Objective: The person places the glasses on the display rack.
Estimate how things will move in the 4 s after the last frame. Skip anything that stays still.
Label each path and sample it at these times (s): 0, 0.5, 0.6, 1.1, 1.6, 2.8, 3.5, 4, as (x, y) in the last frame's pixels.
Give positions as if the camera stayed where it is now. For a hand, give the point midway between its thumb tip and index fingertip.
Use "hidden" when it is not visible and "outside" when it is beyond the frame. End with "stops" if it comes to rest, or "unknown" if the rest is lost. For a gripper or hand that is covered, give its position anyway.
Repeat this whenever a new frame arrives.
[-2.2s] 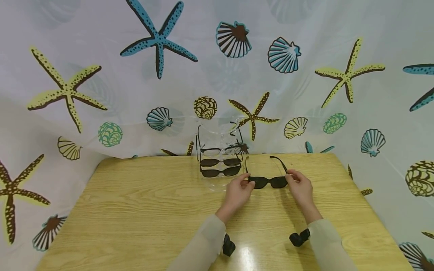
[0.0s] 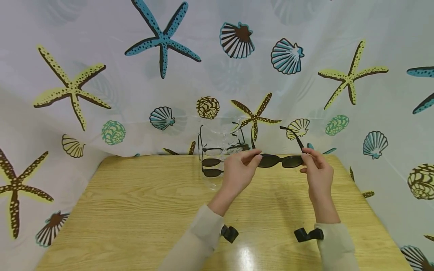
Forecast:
black sunglasses: (281, 160) (268, 150) (265, 149) (245, 143) (234, 138) (226, 134) stops
left hand: (246, 151) (234, 143) (230, 142) (212, 137) (200, 134) (194, 129) stops
right hand: (283, 150) (272, 140) (269, 138) (250, 132) (238, 128) (231, 126) stops

